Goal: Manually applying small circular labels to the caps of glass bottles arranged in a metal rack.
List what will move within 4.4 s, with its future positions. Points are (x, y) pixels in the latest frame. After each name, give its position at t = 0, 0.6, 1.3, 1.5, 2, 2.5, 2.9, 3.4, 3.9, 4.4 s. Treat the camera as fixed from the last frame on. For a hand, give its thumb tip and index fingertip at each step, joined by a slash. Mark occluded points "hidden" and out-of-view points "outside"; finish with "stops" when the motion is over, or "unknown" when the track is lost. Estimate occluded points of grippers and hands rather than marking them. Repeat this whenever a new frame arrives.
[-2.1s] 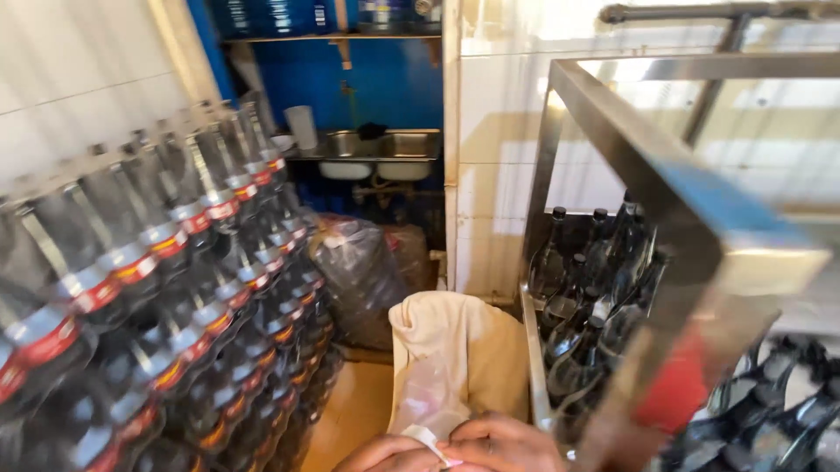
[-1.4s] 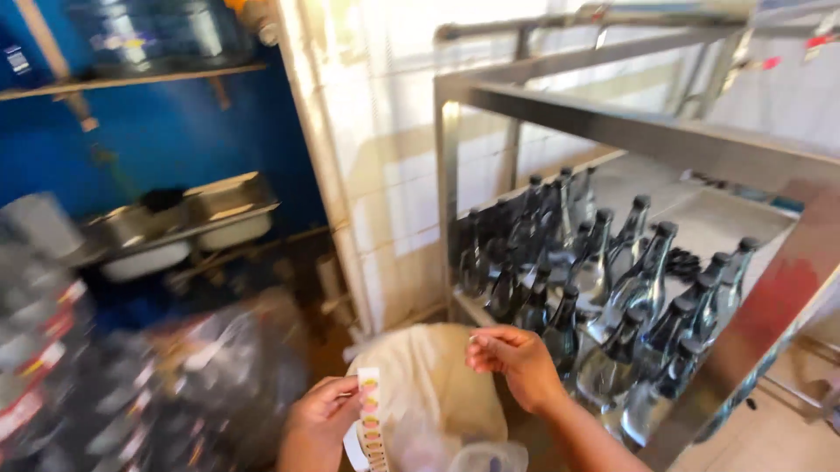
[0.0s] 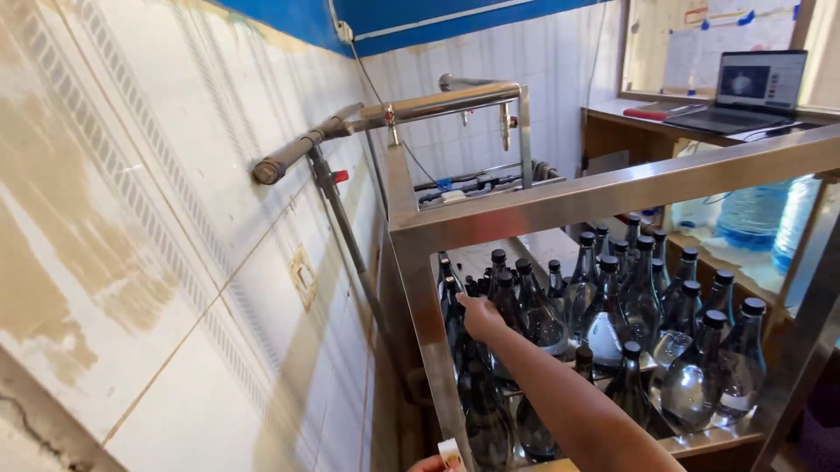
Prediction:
white strip of round labels: (450, 456) (475, 442) (506, 424) (489, 419) (471, 419) (474, 425) (477, 421) (472, 414) (492, 416) (471, 419)
right hand: (484, 316)/(490, 319) (484, 321)/(483, 321) (513, 410)/(511, 401) (509, 404)/(507, 406) (491, 402)/(489, 404) (468, 326)/(463, 310) (473, 330)/(461, 317) (488, 426)/(479, 404) (497, 402)/(494, 405) (474, 352)/(467, 349)

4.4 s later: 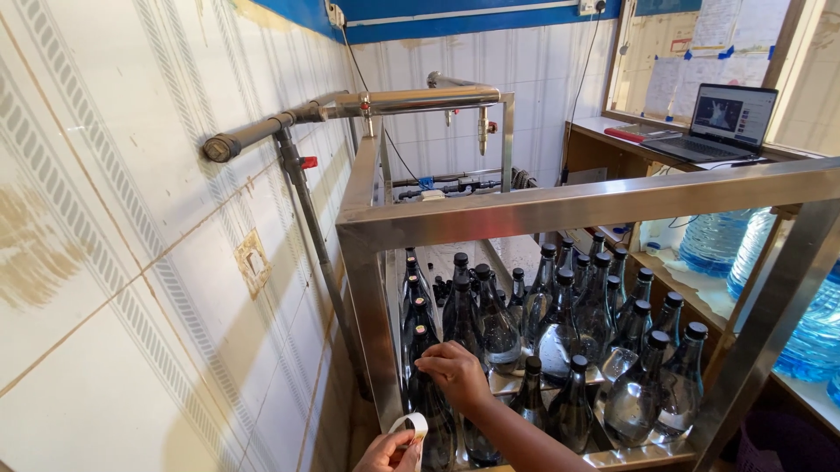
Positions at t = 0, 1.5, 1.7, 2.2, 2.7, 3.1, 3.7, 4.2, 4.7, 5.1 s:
white strip of round labels: (413, 433) (448, 430) (451, 447) (448, 448) (460, 448) (495, 450) (489, 431) (479, 438) stops
small round label: hidden (472, 405) (484, 360) (480, 369) stops
left hand: (420, 444)/(421, 436) (457, 450)/(454, 431) (454, 448)/(447, 439) (452, 448)/(444, 439) (465, 438)/(462, 443) (499, 442)/(488, 430) (488, 447)/(477, 420) (481, 453)/(473, 428) (480, 449)/(468, 430) (485, 447)/(473, 430)
right hand: (422, 366)/(416, 363) (474, 398)/(472, 404) (481, 369)/(481, 358) (474, 383)/(473, 369) (474, 396)/(472, 363) (494, 430)/(491, 423) (507, 426)/(495, 403) (522, 362)/(515, 357) (516, 373)/(516, 354) (519, 373)/(517, 357)

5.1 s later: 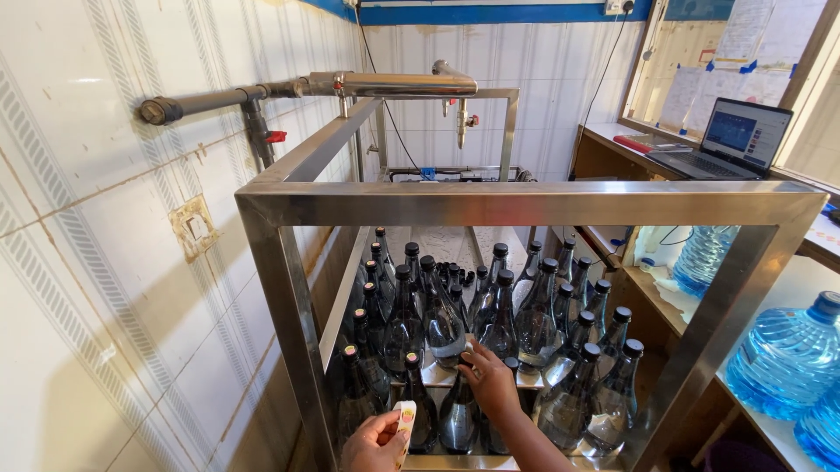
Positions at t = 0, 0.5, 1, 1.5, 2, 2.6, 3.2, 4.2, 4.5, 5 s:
white strip of round labels: (406, 425) (421, 442) (437, 425) (432, 436) (432, 445) (465, 454) (401, 417) (380, 426) (370, 420) (375, 413)
small round label: hidden hidden (450, 414) (504, 357) (506, 361) (514, 363) stops
small round label: hidden hidden hidden hidden hidden hidden (408, 299) (406, 268) stops
left hand: (408, 433)/(401, 414) (417, 422)/(418, 416) (433, 445)/(438, 422) (436, 435)/(434, 429) (438, 430)/(434, 422) (461, 422)/(450, 417) (404, 418)/(401, 407) (386, 429)/(377, 404) (376, 414)/(367, 398) (379, 415)/(376, 405)
right hand: (460, 368)/(463, 352) (422, 426)/(422, 401) (454, 408)/(445, 417) (499, 373)/(502, 352) (501, 372)/(511, 351) (461, 419)/(454, 407) (411, 297)/(413, 311) (408, 275)/(408, 261) (373, 393)/(368, 377) (392, 355)/(388, 360)

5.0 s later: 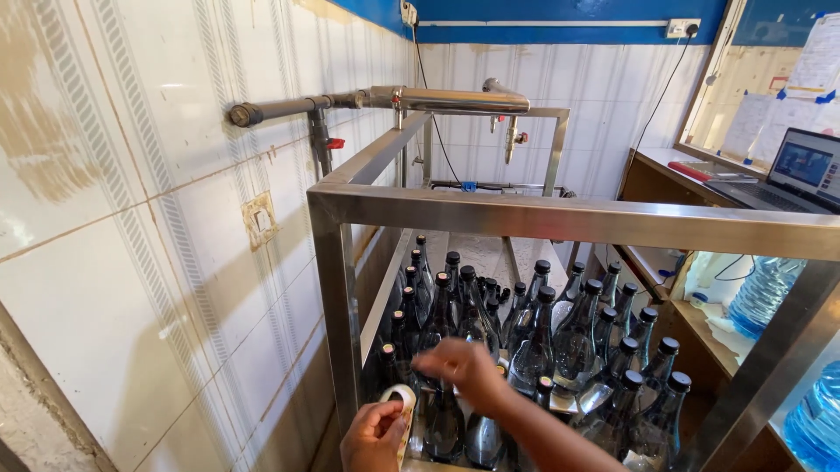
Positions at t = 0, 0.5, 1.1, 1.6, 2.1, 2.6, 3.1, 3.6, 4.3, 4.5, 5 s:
small round label: (415, 363) (466, 265) stops
small round label: hidden hidden hidden hidden (410, 350) (459, 243) (453, 257) stops
left hand: (407, 417)/(404, 407) (406, 422)/(400, 412) (406, 424)/(399, 415) (402, 411)/(398, 400) (398, 428)/(403, 402) (387, 436)/(388, 416) stops
right hand: (425, 358)/(420, 363) (463, 275)/(465, 257) (466, 281)/(473, 266) (399, 419)/(390, 395) (420, 345)/(413, 353) (455, 242)/(461, 247) (450, 257)/(454, 256) (457, 254)/(455, 253) (458, 259)/(455, 256) (465, 256)/(456, 254) (447, 261)/(453, 247)

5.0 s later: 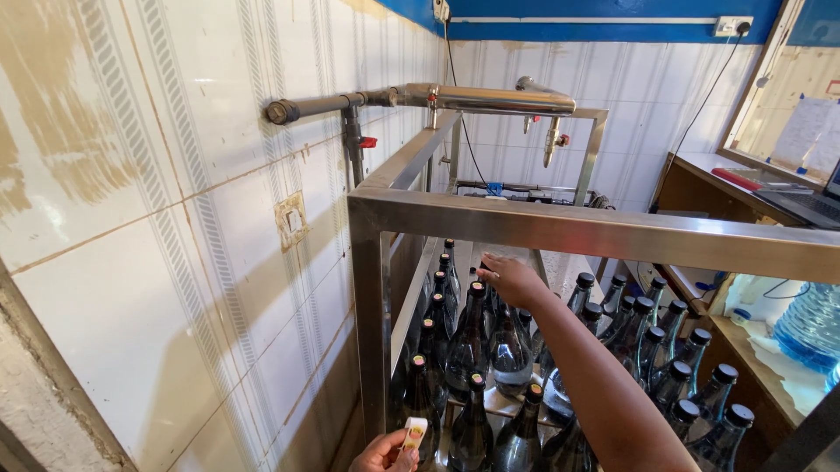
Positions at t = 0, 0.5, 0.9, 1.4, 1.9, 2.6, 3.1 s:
white strip of round labels: (413, 437) (445, 443) (498, 452) (484, 460) outside outside outside
left hand: (416, 448)/(414, 431) (453, 445)/(446, 432) outside/(500, 456) (490, 465)/(482, 449) outside/(485, 459) outside outside
right hand: (476, 270)/(483, 255) (448, 448)/(443, 421) (506, 434)/(501, 446) (573, 312)/(574, 288) (571, 314)/(571, 297) outside outside

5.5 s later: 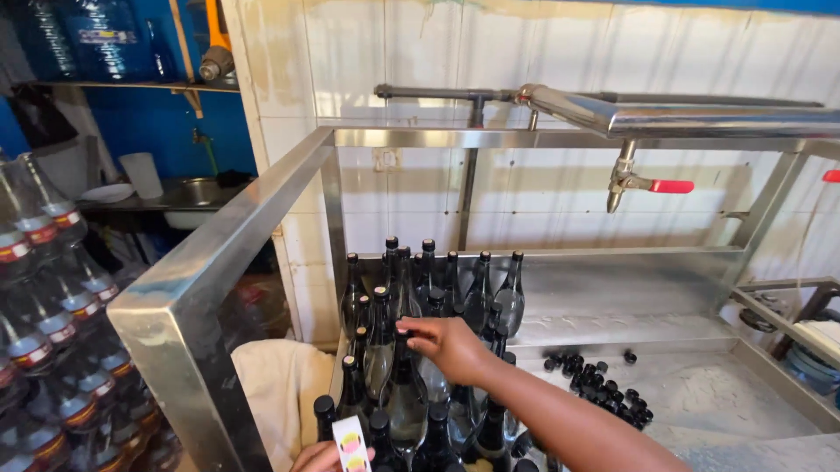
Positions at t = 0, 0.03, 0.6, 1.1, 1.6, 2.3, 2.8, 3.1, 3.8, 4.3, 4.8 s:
white strip of round labels: (350, 446) (351, 445) outside outside outside outside outside outside outside outside outside
small round label: hidden hidden hidden (461, 456) (407, 283) (419, 287) (431, 290) stops
left hand: (365, 467)/(367, 447) (367, 468)/(367, 444) outside/(430, 468) outside outside outside outside outside outside outside outside
right hand: (411, 341)/(402, 321) (412, 337)/(405, 316) (507, 469)/(486, 467) (478, 428)/(459, 443) (421, 296)/(408, 275) (416, 318)/(410, 281) outside outside (332, 454)/(308, 441) (341, 464)/(310, 440) outside

